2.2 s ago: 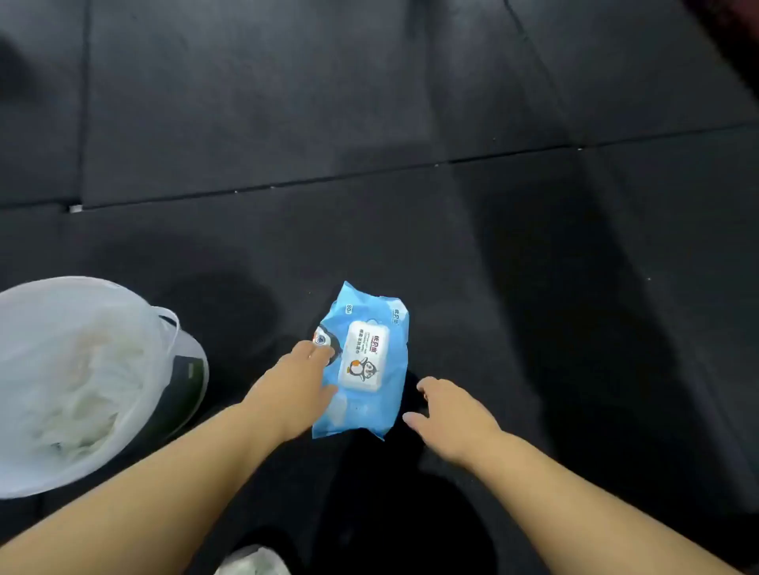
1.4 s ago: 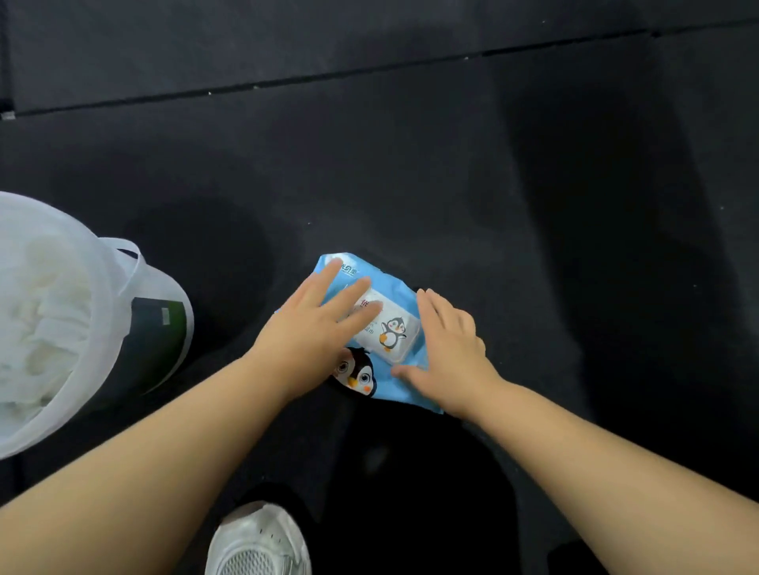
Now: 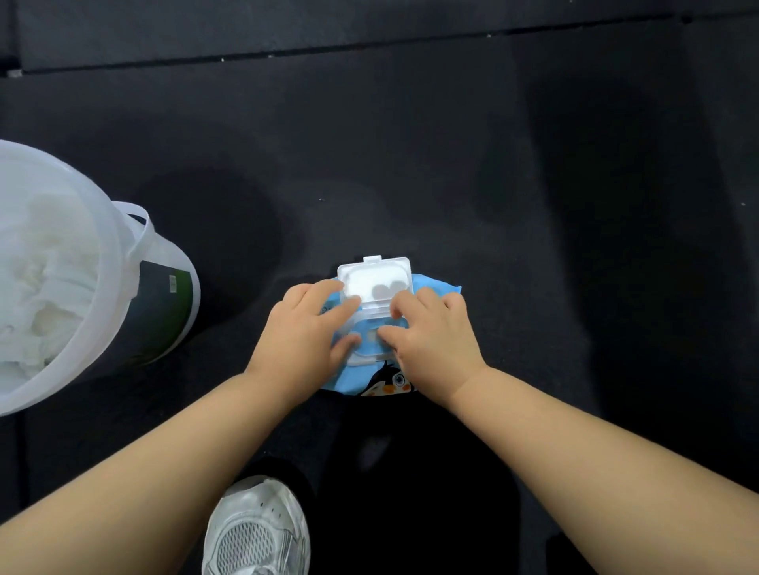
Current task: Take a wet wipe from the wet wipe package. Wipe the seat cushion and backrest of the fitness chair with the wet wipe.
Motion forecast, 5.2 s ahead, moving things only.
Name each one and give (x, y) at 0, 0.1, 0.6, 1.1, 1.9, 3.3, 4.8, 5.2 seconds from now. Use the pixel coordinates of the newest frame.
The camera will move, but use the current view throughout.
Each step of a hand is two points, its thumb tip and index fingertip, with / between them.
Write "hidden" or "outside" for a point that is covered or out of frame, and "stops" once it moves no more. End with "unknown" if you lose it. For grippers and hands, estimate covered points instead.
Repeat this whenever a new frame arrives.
blue wet wipe package: (377, 338) (375, 338) (377, 335) (377, 334) (380, 333) (384, 328) (399, 316) (399, 316)
left hand: (352, 342)/(349, 309) (351, 339)/(350, 318) (340, 358)/(344, 322) (350, 364)/(346, 313) (350, 363)/(345, 313) (359, 368)/(351, 315) unknown
right hand: (407, 332)/(402, 340) (409, 325)/(404, 342) (391, 331)/(397, 348) (381, 327)/(384, 320) (381, 323)/(382, 326) (379, 323)/(384, 333) unknown

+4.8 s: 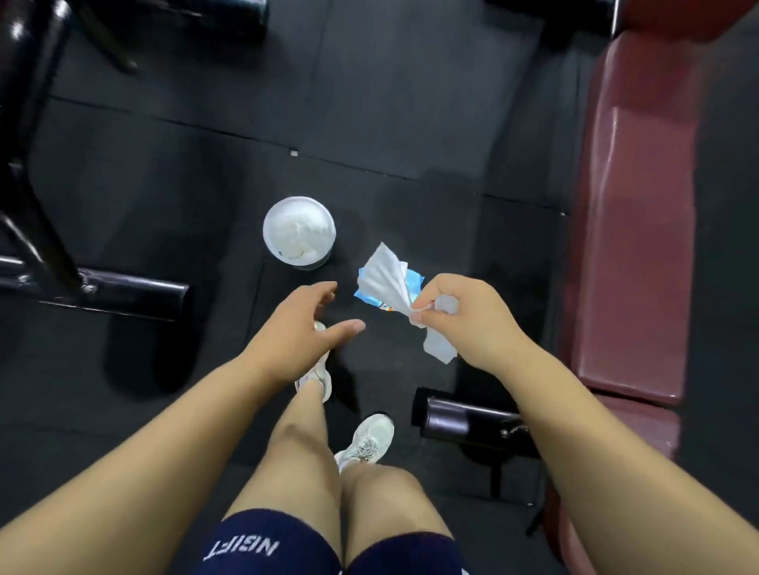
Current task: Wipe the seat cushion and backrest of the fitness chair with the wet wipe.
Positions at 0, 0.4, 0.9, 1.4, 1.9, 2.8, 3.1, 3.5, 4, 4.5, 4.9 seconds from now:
white wet wipe: (440, 338) (340, 336) outside outside outside outside outside outside outside outside outside
white wet wipe: (384, 279) (190, 304) outside outside outside outside outside outside outside outside outside
left hand: (362, 321)/(338, 279) (143, 310)/(146, 315) unknown
right hand: (413, 311)/(414, 313) (275, 355)/(256, 291) outside outside outside outside outside outside outside outside outside

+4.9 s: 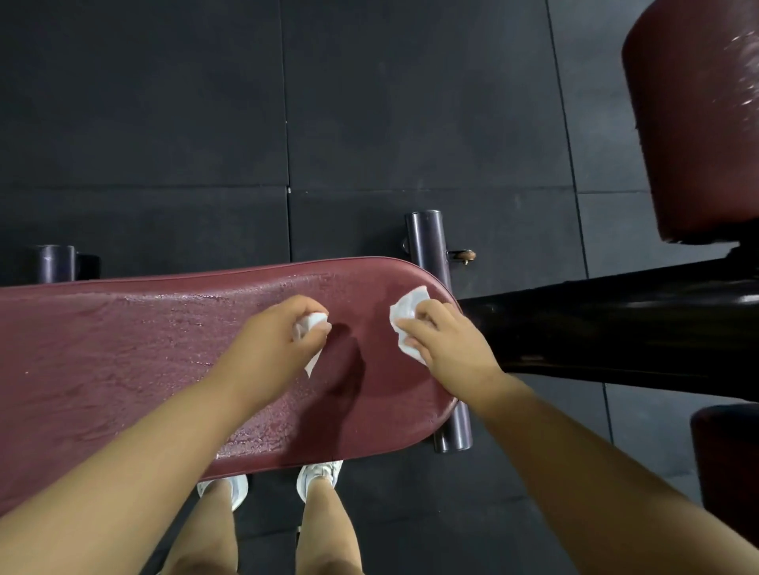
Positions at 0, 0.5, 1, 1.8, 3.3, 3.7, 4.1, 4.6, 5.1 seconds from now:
white wet wipe: (409, 318) (430, 290) (433, 278) (440, 368) (368, 287) (314, 264) (320, 274) (309, 348) (252, 410)
white wet wipe: (313, 334) (296, 328) (273, 350) hidden hidden hidden hidden hidden hidden
left hand: (329, 323)/(331, 319) (325, 333)/(308, 327) (295, 352)/(289, 350) (254, 370)/(285, 354) (150, 388)/(191, 350) (115, 379)/(161, 333) (114, 377)/(157, 328) (113, 369)/(156, 323) (104, 392)/(139, 354)
right hand: (416, 350)/(401, 326) (437, 292)/(434, 280) (434, 294)/(430, 280) (425, 369)/(427, 377) (364, 302)/(366, 292) (312, 289)/(308, 274) (324, 292)/(321, 274) (295, 367)/(311, 347) (236, 435)/(243, 413)

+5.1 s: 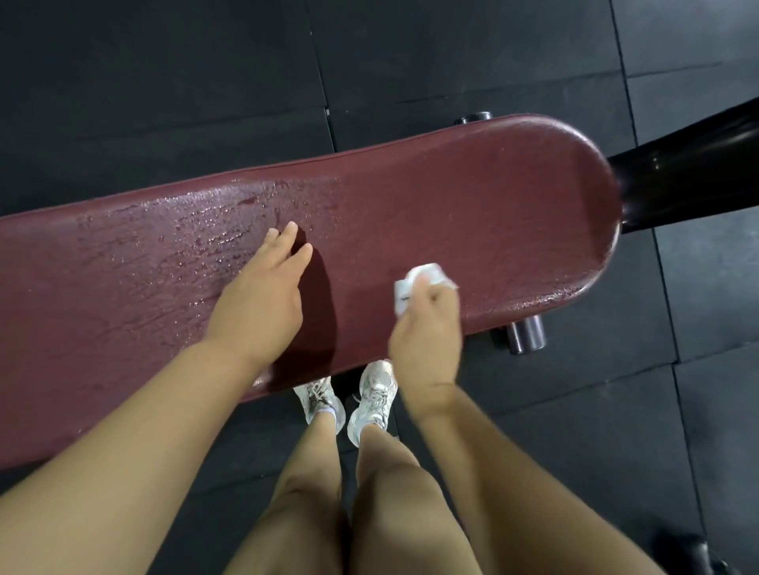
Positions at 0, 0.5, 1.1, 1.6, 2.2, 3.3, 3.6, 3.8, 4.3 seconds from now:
white wet wipe: (421, 285) (375, 310) (270, 327) (223, 255) (283, 156) (222, 310) (341, 295) (230, 372) (172, 370)
left hand: (285, 277)/(305, 239) (233, 358)/(256, 299) (167, 302)/(187, 252) (134, 305)/(171, 243) (72, 307)/(111, 264) (87, 393)/(125, 339) (98, 398)/(136, 340) (100, 399)/(136, 341) (16, 415)/(57, 365)
right hand: (412, 308)/(410, 290) (383, 338)/(365, 309) (267, 342)/(288, 346) (232, 261)/(246, 263) (285, 172)/(287, 166) (208, 339)/(216, 343) (346, 325)/(340, 295) (207, 402)/(209, 402) (161, 399)/(166, 381)

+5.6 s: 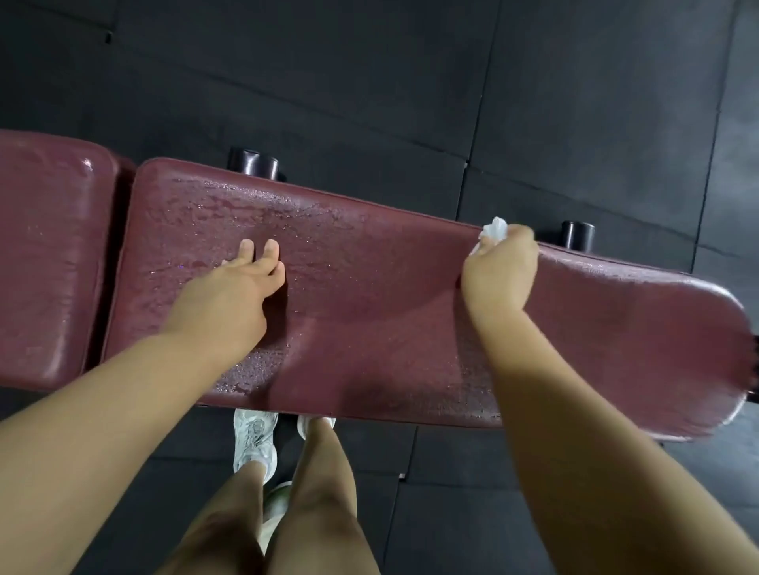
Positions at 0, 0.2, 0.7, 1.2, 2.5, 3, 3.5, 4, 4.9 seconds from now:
white wet wipe: (492, 234) (351, 238) (349, 225) (354, 202) (399, 288) (398, 377) (299, 385) (245, 337) (256, 203)
left hand: (236, 298)/(286, 249) (236, 295)/(288, 247) (238, 299)/(286, 246) (197, 277)/(260, 230) (114, 339)/(185, 293) (109, 344)/(181, 296) (72, 374)/(129, 325) outside/(37, 317) outside/(30, 233)
right hand: (488, 231)/(506, 219) (357, 262)/(346, 235) (353, 251)/(346, 215) (353, 225)/(343, 201) (401, 309)/(409, 291) (381, 397)/(391, 387) (283, 398)/(282, 374) (227, 366)/(233, 349) (258, 233)/(260, 208)

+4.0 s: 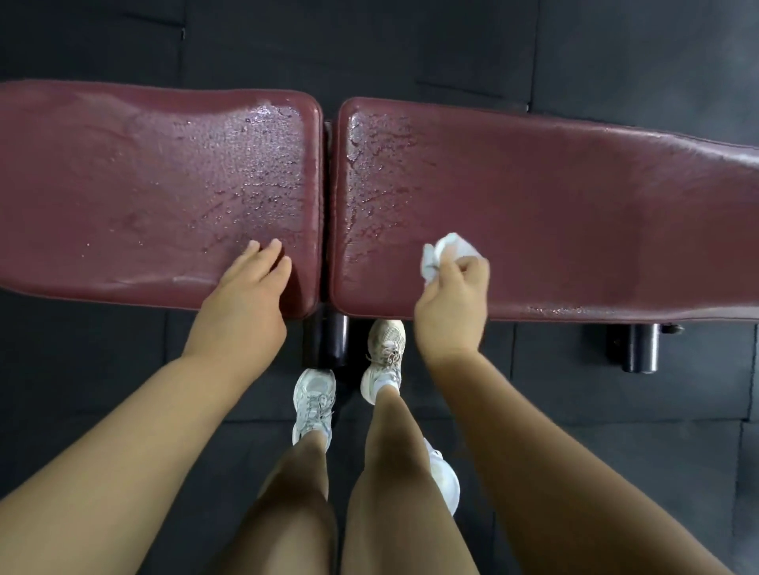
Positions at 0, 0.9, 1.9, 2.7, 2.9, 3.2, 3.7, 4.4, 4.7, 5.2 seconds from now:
white wet wipe: (446, 254) (439, 130) (355, 189) (313, 100) (328, 151) (323, 220) (318, 231) (288, 104) (235, 138) (307, 212)
left hand: (253, 302)/(282, 252) (246, 233)/(264, 180) (228, 238)/(264, 180) (96, 182)/(161, 137) (98, 188)/(162, 141) (92, 192)/(157, 139) (91, 176)/(151, 133) (53, 204)/(109, 151) (54, 191)/(99, 127) (56, 190)/(105, 129)
right hand: (436, 281)/(432, 268) (445, 157)/(439, 136) (381, 222)/(366, 211) (323, 96)/(325, 114) (341, 159)/(341, 146) (326, 230)/(327, 220) (329, 214)/(335, 213) (289, 104)/(298, 102) (235, 147)/(252, 136) (312, 226)/(318, 212)

